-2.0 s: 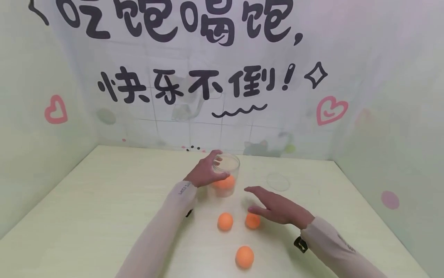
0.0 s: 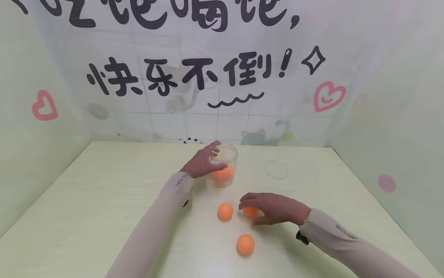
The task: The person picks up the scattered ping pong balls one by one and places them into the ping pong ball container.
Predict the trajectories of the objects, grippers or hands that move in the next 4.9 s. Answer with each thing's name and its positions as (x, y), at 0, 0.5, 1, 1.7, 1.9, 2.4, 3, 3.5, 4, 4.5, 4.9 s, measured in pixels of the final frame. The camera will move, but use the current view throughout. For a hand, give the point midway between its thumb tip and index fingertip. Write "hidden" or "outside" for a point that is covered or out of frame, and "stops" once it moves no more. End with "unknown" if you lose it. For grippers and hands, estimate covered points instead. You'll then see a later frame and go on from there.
orange ping pong ball: (250, 210) (252, 214) (256, 216) (257, 204) (257, 199) (255, 183) (247, 146) (235, 137) (223, 148) (223, 153) (223, 161)
right hand: (240, 216) (243, 218) (246, 219) (247, 208) (248, 204) (245, 188) (237, 151) (225, 142) (215, 152) (216, 156) (215, 157)

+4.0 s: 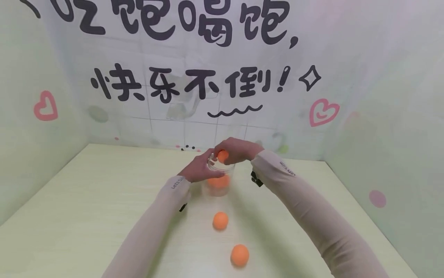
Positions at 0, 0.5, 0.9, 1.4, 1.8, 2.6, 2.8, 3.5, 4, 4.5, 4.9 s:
orange ping pong ball: (223, 156) (222, 160) (221, 169) stops
right hand: (215, 159) (215, 164) (214, 164) (215, 163) (220, 161) (239, 168) (240, 178) (228, 203) (215, 220) (211, 228) (216, 230)

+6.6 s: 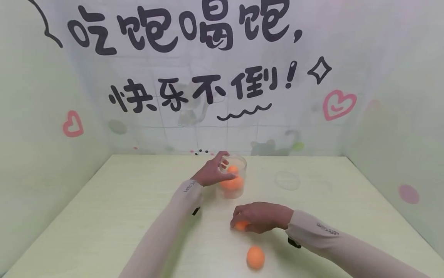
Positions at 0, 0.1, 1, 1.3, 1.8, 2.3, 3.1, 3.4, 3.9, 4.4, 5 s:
orange ping pong ball: (241, 225) (243, 224) (255, 210) (258, 195) (253, 174) (240, 160) (234, 163) (235, 163) (234, 163) (234, 163) (237, 172)
right hand: (233, 228) (233, 228) (247, 214) (248, 201) (244, 180) (230, 165) (224, 167) stops

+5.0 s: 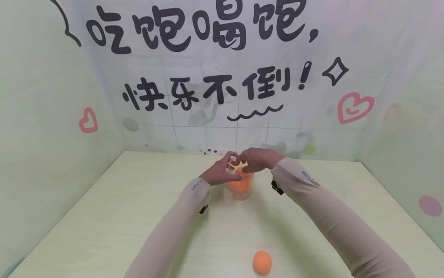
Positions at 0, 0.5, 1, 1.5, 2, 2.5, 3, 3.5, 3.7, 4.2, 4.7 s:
orange ping pong ball: (262, 263) (262, 263) (262, 263) (262, 263) (262, 263) (262, 263) (262, 263) (262, 263) (265, 266) (268, 260) (270, 248)
right hand: (233, 168) (233, 168) (240, 162) (250, 168) (251, 182) (256, 206) (256, 242) (255, 271) (257, 272) (257, 264) (259, 253)

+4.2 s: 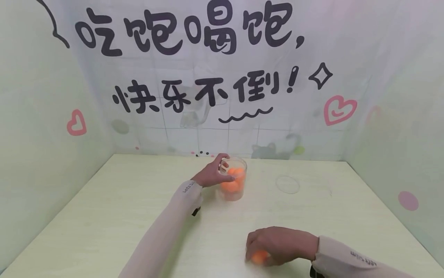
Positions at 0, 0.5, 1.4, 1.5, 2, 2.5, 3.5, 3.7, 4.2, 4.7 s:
orange ping pong ball: (260, 257) (262, 246) (259, 207) (258, 206) (256, 200) (255, 184) (236, 163) (233, 163) (229, 165) (230, 166)
right hand: (250, 261) (252, 250) (249, 212) (249, 211) (248, 205) (246, 191) (227, 168) (225, 169) (221, 171) (220, 171)

